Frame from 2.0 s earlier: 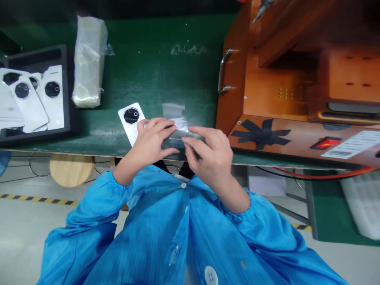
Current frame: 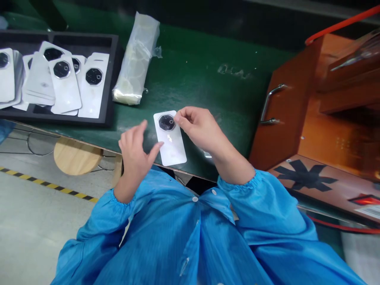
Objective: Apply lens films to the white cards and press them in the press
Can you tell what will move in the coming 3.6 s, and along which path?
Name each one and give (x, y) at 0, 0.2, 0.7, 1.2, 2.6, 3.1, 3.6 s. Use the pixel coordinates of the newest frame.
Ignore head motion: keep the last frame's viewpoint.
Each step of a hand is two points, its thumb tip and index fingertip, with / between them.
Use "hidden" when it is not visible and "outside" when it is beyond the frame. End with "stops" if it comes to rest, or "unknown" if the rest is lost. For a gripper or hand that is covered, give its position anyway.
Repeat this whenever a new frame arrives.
white card with black camera lens: (170, 138) (170, 138) (170, 138) (170, 138) (289, 188) hidden hidden
left hand: (194, 140)/(181, 125) (197, 145)/(185, 133) (197, 146)/(192, 134) (196, 146)/(192, 134) (317, 145)/(310, 137) outside unknown
right hand: (202, 116)/(207, 124) (201, 115)/(205, 122) (205, 117)/(205, 122) (205, 117)/(205, 121) (284, 218)/(266, 199) outside outside

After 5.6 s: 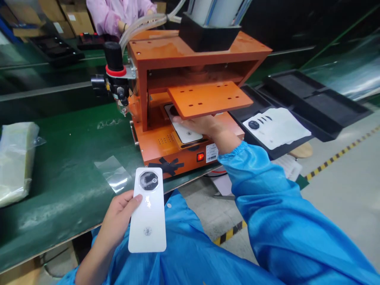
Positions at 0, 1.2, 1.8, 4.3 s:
white card with black camera lens: (185, 127) (183, 115) (183, 115) hidden
white card with black camera lens: (148, 210) hidden (192, 177) hidden
left hand: (176, 192)/(180, 197) (199, 191)/(194, 201) (214, 186)/(212, 188) outside
right hand: (205, 118)/(205, 113) (261, 158)/(251, 145) (263, 180)/(251, 171) (170, 212)/(161, 214)

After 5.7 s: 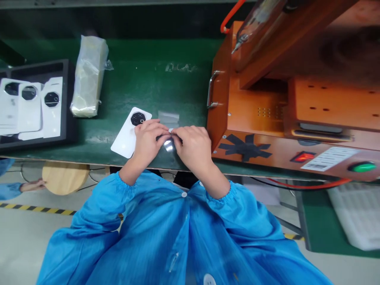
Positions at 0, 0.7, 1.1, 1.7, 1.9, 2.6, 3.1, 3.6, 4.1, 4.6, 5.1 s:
small clear lens film: (169, 142) (166, 144) (172, 144) (168, 144) (162, 133) (146, 132) (143, 131) (146, 131) (146, 130) (146, 128) (134, 127)
left hand: (198, 133)/(200, 135) (196, 135)/(196, 137) (203, 144)/(203, 132) (193, 148)/(192, 142) (179, 140)/(178, 144) (157, 139)/(156, 127) (172, 155)/(168, 143) (172, 154)/(166, 142) (172, 154)/(166, 142) (171, 155)/(165, 143) (169, 166)/(166, 148)
right hand: (205, 132)/(202, 134) (203, 134)/(199, 134) (209, 138)/(205, 139) (206, 141)/(202, 144) (195, 132)/(192, 123) (175, 125)/(180, 131) (171, 122)/(175, 128) (175, 122)/(178, 126) (176, 121)/(178, 126) (179, 122)/(178, 127) (175, 139)/(175, 136)

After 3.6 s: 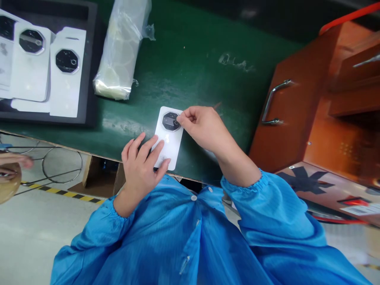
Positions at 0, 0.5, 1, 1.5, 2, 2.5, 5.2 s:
white card with black camera lens: (168, 139) (168, 139) (168, 139) (168, 139) (160, 146) (165, 154) outside
small clear lens film: (172, 121) (171, 120) (170, 118) (164, 115) (161, 124) (166, 132) hidden
left hand: (198, 156)/(195, 141) (197, 156)/(195, 141) (196, 156)/(194, 141) (190, 168)/(194, 149) (192, 180)/(195, 165) (200, 154)/(199, 138) (371, 195)/(319, 179)
right hand: (209, 117)/(211, 124) (210, 117)/(211, 124) (212, 119)/(209, 124) (210, 141)/(210, 137) (202, 185)/(204, 172) (210, 144)/(199, 135) outside

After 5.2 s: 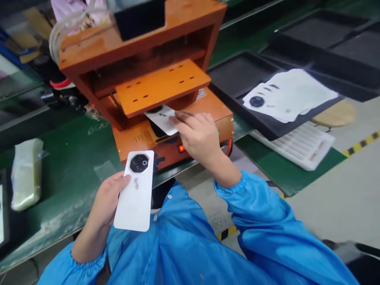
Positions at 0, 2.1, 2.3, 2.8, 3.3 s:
white card with black camera lens: (135, 191) (136, 217) (143, 209) (156, 195) (170, 181)
white card with black camera lens: (163, 119) (156, 127) (161, 126) stops
left hand: (167, 175)/(166, 177) (162, 205)/(162, 217) (169, 198)/(171, 203) (177, 188)/(177, 196) (192, 185)/(197, 189)
right hand: (212, 126)/(200, 121) (207, 113)/(207, 106) (258, 127)/(268, 121) (245, 133)/(259, 125) (226, 192)/(221, 182)

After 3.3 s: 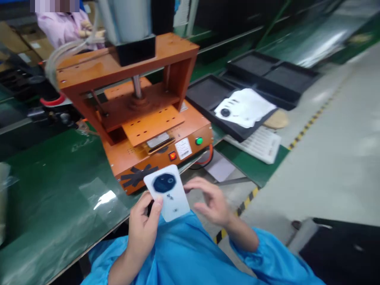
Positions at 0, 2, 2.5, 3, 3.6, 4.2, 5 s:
white card with black camera lens: hidden hidden hidden outside (37, 272) stops
small clear lens film: hidden hidden hidden hidden hidden (107, 218) (105, 228)
left hand: (191, 193)/(196, 197) (153, 236)/(163, 227) outside outside (131, 194)/(128, 182) (133, 190)/(136, 189) (134, 210)/(125, 183)

